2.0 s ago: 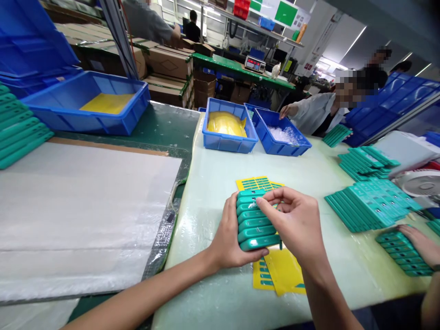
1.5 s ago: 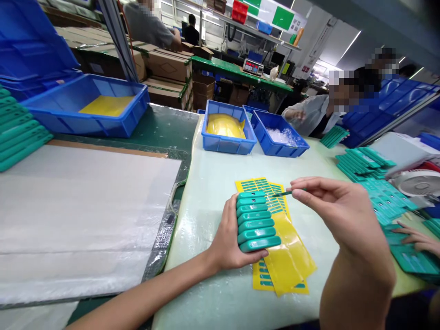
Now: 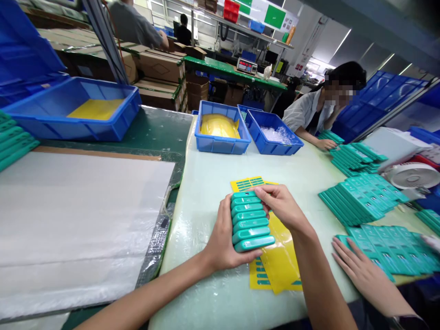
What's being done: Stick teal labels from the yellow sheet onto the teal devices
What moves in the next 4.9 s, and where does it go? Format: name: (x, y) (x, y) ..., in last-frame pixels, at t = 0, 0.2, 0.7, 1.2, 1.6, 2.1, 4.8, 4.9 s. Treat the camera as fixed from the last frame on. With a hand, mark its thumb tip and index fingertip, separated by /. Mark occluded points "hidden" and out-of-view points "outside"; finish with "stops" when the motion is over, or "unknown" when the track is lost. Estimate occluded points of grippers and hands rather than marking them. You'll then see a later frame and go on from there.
right hand: (249, 193)/(244, 199) (258, 193)/(250, 188) (269, 223)/(265, 219) (270, 224)/(268, 226) (266, 195)/(268, 189) (248, 190)/(251, 186) (238, 184)/(238, 195) (233, 192)/(234, 198)

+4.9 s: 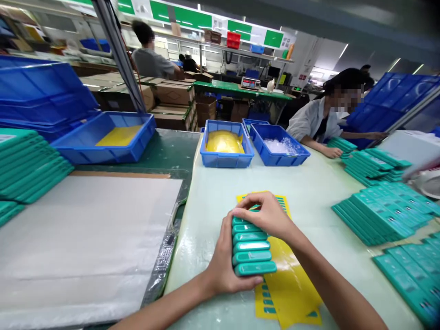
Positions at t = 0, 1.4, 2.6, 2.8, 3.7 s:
left hand: (263, 287)/(234, 211) (263, 281)/(233, 211) (264, 280)/(234, 211) (265, 280)/(234, 211) (264, 277)/(234, 208)
right hand: (232, 210)/(235, 215) (264, 207)/(269, 215) (261, 231)/(265, 241) (270, 223)/(273, 234) (258, 248)/(260, 261)

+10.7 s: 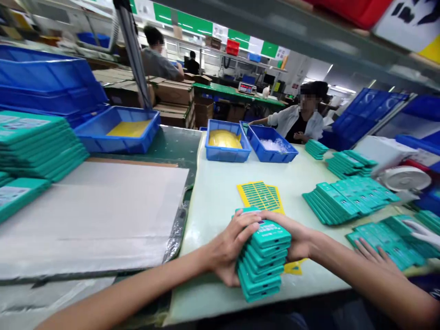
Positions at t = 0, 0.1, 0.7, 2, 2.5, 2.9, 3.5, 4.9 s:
stack of teal devices: (263, 257) (261, 256) (248, 211) (248, 207) stops
teal label strip: hidden hidden hidden hidden (282, 204) (257, 216) (251, 217) hidden
teal label strip: hidden hidden hidden hidden (284, 208) (285, 245) (274, 243) (256, 206)
left hand: (252, 282)/(259, 226) (254, 283)/(255, 219) (257, 239)/(236, 187) (255, 233)/(234, 189) (257, 234)/(235, 188) stops
right hand: (250, 214)/(250, 232) (253, 213)/(250, 235) (266, 196)/(242, 189) (274, 208)/(274, 205) (286, 201)/(290, 206) (265, 208)/(272, 213) (259, 210)/(263, 214) (261, 199)/(265, 200)

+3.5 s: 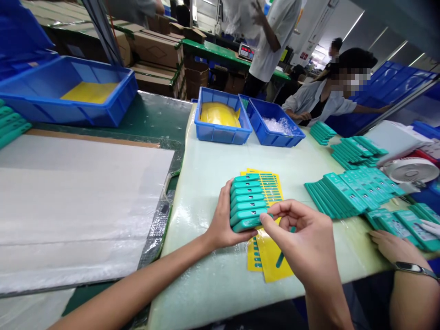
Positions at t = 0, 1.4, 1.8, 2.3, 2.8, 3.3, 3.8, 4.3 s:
teal label strip: (280, 259) (259, 210) (248, 211) (249, 212) hidden hidden hidden hidden
right hand: (262, 213)/(266, 217) (268, 202)/(273, 202) (257, 205)/(259, 209) (260, 198)/(267, 177) (251, 208)/(259, 182) (260, 208)/(261, 188) (269, 206)/(266, 208) (262, 211)/(258, 214)

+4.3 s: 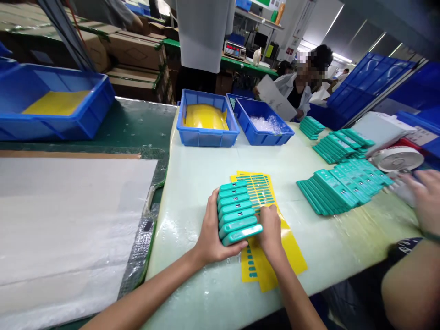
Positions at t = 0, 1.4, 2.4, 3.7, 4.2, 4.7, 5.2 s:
teal label strip: hidden hidden (263, 228) (266, 201) (233, 203) (233, 208) (233, 208)
right hand: (255, 216)/(252, 219) (262, 215)/(260, 205) (247, 211)/(253, 218) (257, 205)/(257, 184) (240, 208)/(239, 186) (242, 208)/(244, 189) (241, 204)/(251, 195)

